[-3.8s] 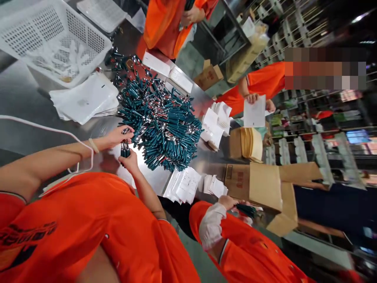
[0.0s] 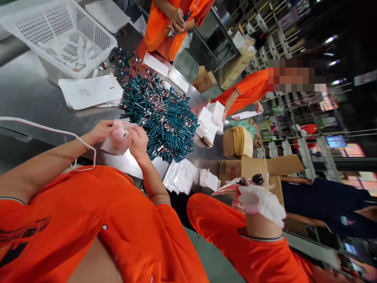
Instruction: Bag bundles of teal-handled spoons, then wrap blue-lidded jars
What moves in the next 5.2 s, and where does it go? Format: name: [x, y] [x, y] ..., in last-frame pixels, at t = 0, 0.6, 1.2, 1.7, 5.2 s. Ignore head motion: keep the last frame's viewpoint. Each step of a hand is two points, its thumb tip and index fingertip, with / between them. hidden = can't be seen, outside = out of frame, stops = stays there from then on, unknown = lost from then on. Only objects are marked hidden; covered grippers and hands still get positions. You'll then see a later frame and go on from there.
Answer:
left hand: [121, 129]/[118, 129] [118, 130]/[118, 129] [116, 123]/[115, 122] [119, 122]/[117, 122] [99, 128]/[88, 109]
right hand: [123, 132]/[121, 128] [152, 120]/[149, 124] [134, 131]/[133, 132] [139, 137]/[130, 136] [168, 126]/[169, 117]

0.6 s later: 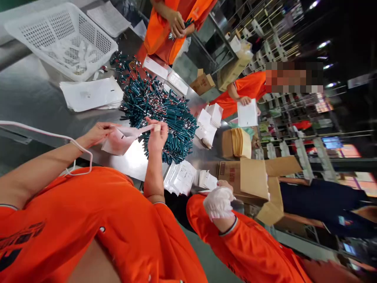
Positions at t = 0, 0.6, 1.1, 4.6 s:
left hand: [119, 132]/[119, 130] [117, 124]/[116, 123] [120, 124]/[118, 124] [100, 129]/[89, 111]
right hand: [153, 122]/[149, 126] [135, 133]/[134, 134] [139, 139]/[131, 138] [168, 128]/[169, 119]

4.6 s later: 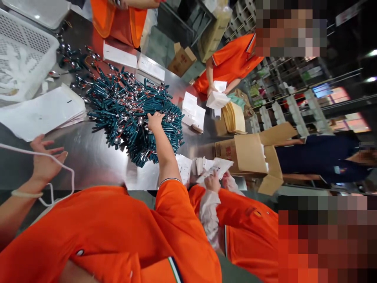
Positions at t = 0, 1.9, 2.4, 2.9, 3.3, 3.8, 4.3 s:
bundle of teal-handled spoons: hidden [92, 162] [90, 168] [87, 167] [87, 172] [85, 176] [84, 174]
left hand: [68, 154]/[47, 137] [83, 131]/[92, 133] [92, 145]/[80, 145] [86, 145]/[84, 145] [76, 139]/[90, 143] [84, 144]/[88, 137] [82, 141]/[88, 142]
right hand: [150, 126]/[150, 115] [77, 165]/[88, 164] [84, 157]/[92, 163] [84, 172]/[91, 173] [84, 176]/[91, 181] [75, 179]/[82, 185] [73, 183]/[81, 180]

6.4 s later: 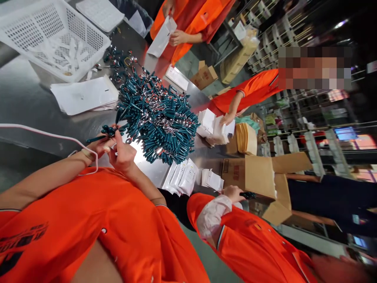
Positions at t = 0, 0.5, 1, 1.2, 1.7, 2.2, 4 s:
bundle of teal-handled spoons: [110, 134] [113, 135] [115, 142] [115, 141] [110, 147] [112, 144] [119, 152]
left hand: [117, 131]/[121, 125] [119, 128]/[120, 124] [114, 121]/[109, 119] [114, 121]/[112, 120] [118, 117]/[118, 121] [120, 124]/[119, 124] [111, 146]/[108, 145]
right hand: [99, 144]/[110, 130] [122, 135]/[128, 121] [130, 137]/[126, 138] [139, 135]/[134, 136] [135, 130]/[137, 130] [98, 150]/[110, 150] [121, 164]/[122, 159]

